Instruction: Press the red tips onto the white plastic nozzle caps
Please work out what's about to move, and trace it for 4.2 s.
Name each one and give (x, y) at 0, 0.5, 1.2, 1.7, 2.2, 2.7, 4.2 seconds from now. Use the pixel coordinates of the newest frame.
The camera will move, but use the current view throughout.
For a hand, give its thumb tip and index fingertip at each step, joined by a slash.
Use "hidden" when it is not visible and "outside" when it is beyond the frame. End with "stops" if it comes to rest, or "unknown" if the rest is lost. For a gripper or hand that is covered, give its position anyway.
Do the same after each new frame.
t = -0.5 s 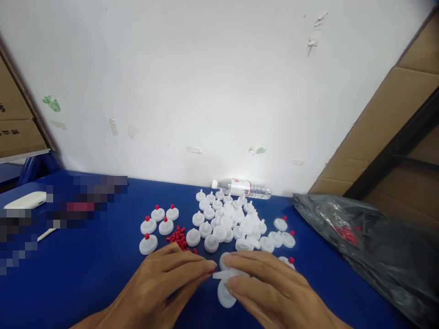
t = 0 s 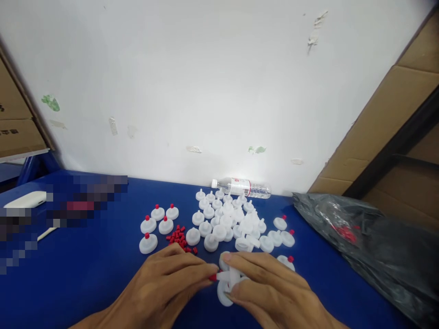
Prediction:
white plastic nozzle cap: (233, 278) (258, 242) (274, 219) (268, 221) stops
white plastic nozzle cap: (275, 239) (275, 239) (275, 239) (275, 239) (275, 239) (275, 238) (239, 274)
small red tip: (213, 277) (213, 284) (274, 210) (273, 212) stops
left hand: (208, 281)/(220, 271) (203, 278)/(221, 278) (196, 262)/(203, 263) (191, 270)/(206, 272) (187, 263)/(211, 264) (196, 270)/(208, 274) (210, 277)/(216, 279)

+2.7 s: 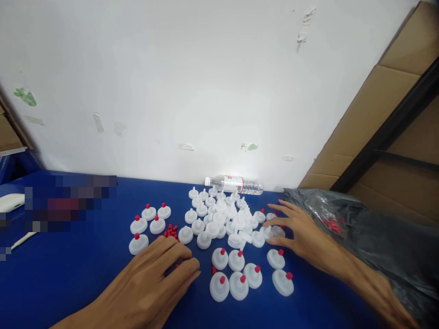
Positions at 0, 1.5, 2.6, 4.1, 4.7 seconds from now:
white plastic nozzle cap: (266, 233) (229, 270) (222, 308) (266, 231) (266, 231)
small red tip: hidden (203, 274) (201, 302) hidden hidden
left hand: (187, 269)/(199, 272) (200, 275)/(206, 276) (202, 298)/(202, 307) (180, 258)/(189, 275) (186, 266)/(202, 276)
right hand: (267, 239)/(264, 227) (233, 279)/(218, 260) (217, 320)/(206, 283) (267, 222)/(265, 221) (257, 243)/(251, 240)

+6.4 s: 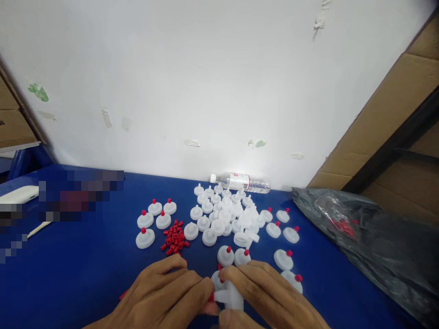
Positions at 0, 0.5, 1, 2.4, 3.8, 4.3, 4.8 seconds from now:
white plastic nozzle cap: hidden hidden hidden (261, 226) (229, 295) hidden hidden
small red tip: (211, 296) (265, 238) (275, 231) hidden (275, 232) stops
small red tip: hidden hidden hidden hidden (207, 289) (207, 300) (212, 289)
left hand: (195, 308)/(211, 301) (197, 260)/(211, 257) (194, 264)/(195, 263) (197, 270)/(208, 258) (209, 284)/(212, 292) (204, 288)/(211, 315) (204, 286)/(213, 292)

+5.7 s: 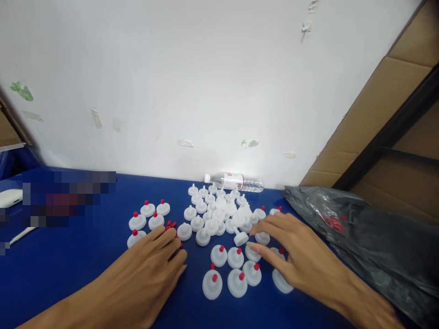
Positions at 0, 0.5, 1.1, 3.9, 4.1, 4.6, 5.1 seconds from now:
white plastic nozzle cap: (241, 239) (244, 238) (238, 248) (260, 206) stops
white plastic nozzle cap: hidden hidden hidden (252, 218) (252, 218) (253, 216) (254, 243)
small red tip: hidden (188, 250) (194, 254) hidden hidden hidden (265, 199)
left hand: (181, 266)/(177, 278) (184, 251)/(191, 253) (187, 256)/(198, 254) unknown
right hand: (252, 245)/(249, 240) (246, 250)/(235, 247) (245, 265)/(237, 262) (267, 201)/(255, 200) (257, 215)/(244, 207) (258, 216)/(246, 206) (249, 250)/(241, 237)

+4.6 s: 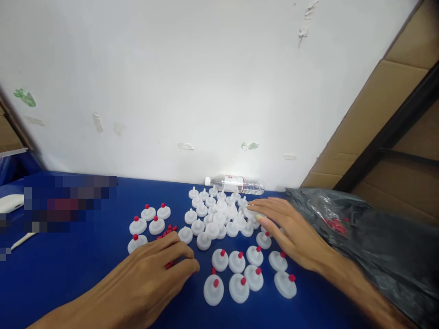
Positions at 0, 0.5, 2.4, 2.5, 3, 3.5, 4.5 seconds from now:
white plastic nozzle cap: (254, 219) (256, 248) (221, 292) (224, 286) (284, 206) (273, 219) hidden
small red tip: hidden (201, 259) hidden (204, 288) (281, 201) (275, 213) hidden
left hand: (182, 263)/(196, 273) (186, 261)/(206, 257) unknown
right hand: (259, 220)/(247, 209) (251, 254)/(243, 242) (221, 293)/(208, 291) (228, 287)/(209, 290) (280, 203)/(282, 204) (275, 214)/(273, 218) (259, 225)/(253, 222)

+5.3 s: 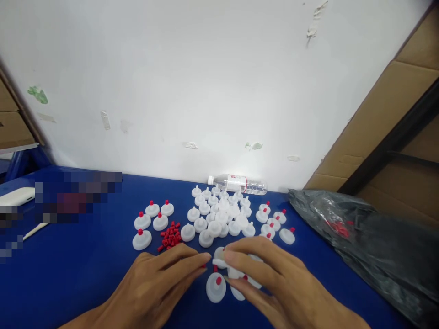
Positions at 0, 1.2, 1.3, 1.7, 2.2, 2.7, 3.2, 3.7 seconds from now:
white plastic nozzle cap: (233, 267) (226, 279) (225, 280) (269, 203) hidden hidden hidden hidden
small red tip: (205, 264) (202, 287) (205, 278) (267, 195) hidden hidden hidden hidden
left hand: (198, 273)/(209, 263) (199, 289)/(205, 301) (200, 282)/(207, 288) (187, 264)/(189, 286) (185, 263)/(188, 284) (184, 262)/(189, 283) (181, 246)/(192, 246) (171, 257)/(180, 253)

